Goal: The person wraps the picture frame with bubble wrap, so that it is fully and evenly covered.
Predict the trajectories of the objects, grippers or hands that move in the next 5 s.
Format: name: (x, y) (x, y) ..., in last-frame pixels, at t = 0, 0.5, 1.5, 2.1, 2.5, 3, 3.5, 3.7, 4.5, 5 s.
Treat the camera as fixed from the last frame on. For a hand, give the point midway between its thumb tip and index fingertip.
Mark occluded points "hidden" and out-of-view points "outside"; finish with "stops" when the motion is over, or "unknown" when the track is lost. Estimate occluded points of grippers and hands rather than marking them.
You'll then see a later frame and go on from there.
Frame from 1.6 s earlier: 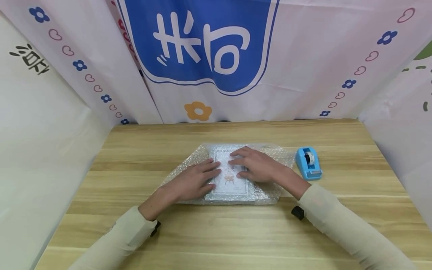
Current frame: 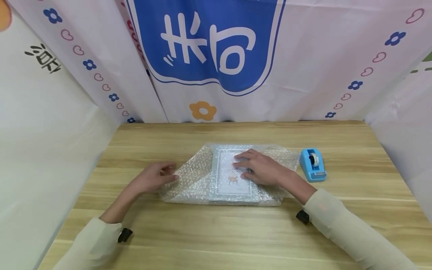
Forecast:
clear bubble wrap sheet: (231, 175) (231, 175) (239, 175) (248, 175) stops
left hand: (171, 170) (165, 185) (188, 171) (221, 173) (227, 176) (230, 178) (230, 179) (228, 177) (219, 178) (219, 177)

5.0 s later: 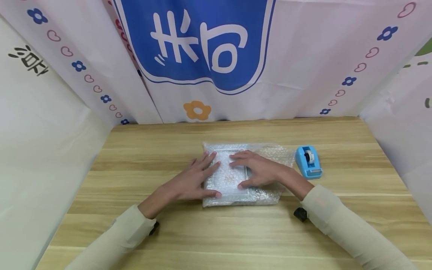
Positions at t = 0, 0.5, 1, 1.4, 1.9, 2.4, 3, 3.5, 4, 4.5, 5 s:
clear bubble wrap sheet: (244, 175) (244, 174) (244, 174) (244, 174) (245, 174) (245, 175) (244, 173) (240, 173) (233, 173) stops
right hand: (227, 176) (228, 175) (247, 159) (278, 158) (285, 167) (285, 168) (278, 163) (266, 157) (240, 159) (227, 164) (224, 168)

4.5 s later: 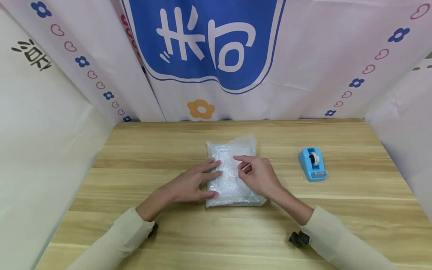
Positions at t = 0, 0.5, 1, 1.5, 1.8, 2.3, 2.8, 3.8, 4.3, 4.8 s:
right hand: (231, 164) (228, 168) (228, 169) (227, 170) (226, 171) (236, 160) (235, 170) (233, 170) (233, 170) (253, 162)

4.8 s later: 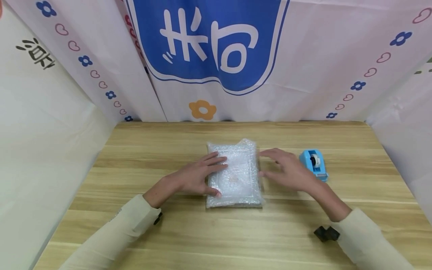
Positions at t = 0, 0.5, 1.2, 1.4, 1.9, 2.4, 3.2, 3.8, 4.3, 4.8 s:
strip of clear tape: hidden hidden hidden hidden (320, 168) (320, 166) (322, 170) (327, 179) (327, 185) (327, 189)
right hand: (254, 163) (296, 158) (318, 162) (317, 163) (315, 162) (315, 159) (316, 164) (321, 178) (321, 182) (320, 186)

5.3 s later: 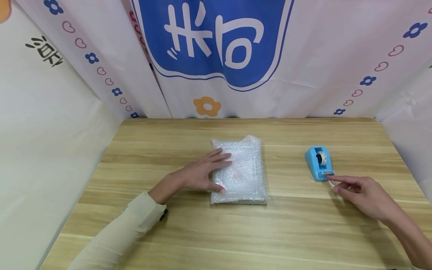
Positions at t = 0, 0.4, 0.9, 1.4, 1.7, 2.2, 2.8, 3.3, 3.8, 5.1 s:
strip of clear tape: (332, 184) (332, 192) (336, 192) (316, 178) (298, 171) (272, 167) (262, 162) (253, 164) (244, 167) (237, 172)
right hand: (323, 183) (323, 189) (327, 188) (306, 174) (289, 170) (266, 168) (255, 162) (248, 165) (238, 169) (233, 171)

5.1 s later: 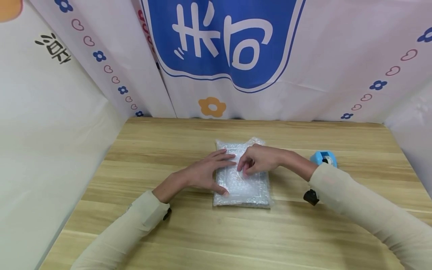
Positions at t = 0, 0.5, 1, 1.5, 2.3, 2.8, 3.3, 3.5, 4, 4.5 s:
right hand: (236, 173) (236, 174) (236, 174) (237, 174) (243, 172) (241, 171) (243, 170) (244, 168) (243, 164) (243, 164)

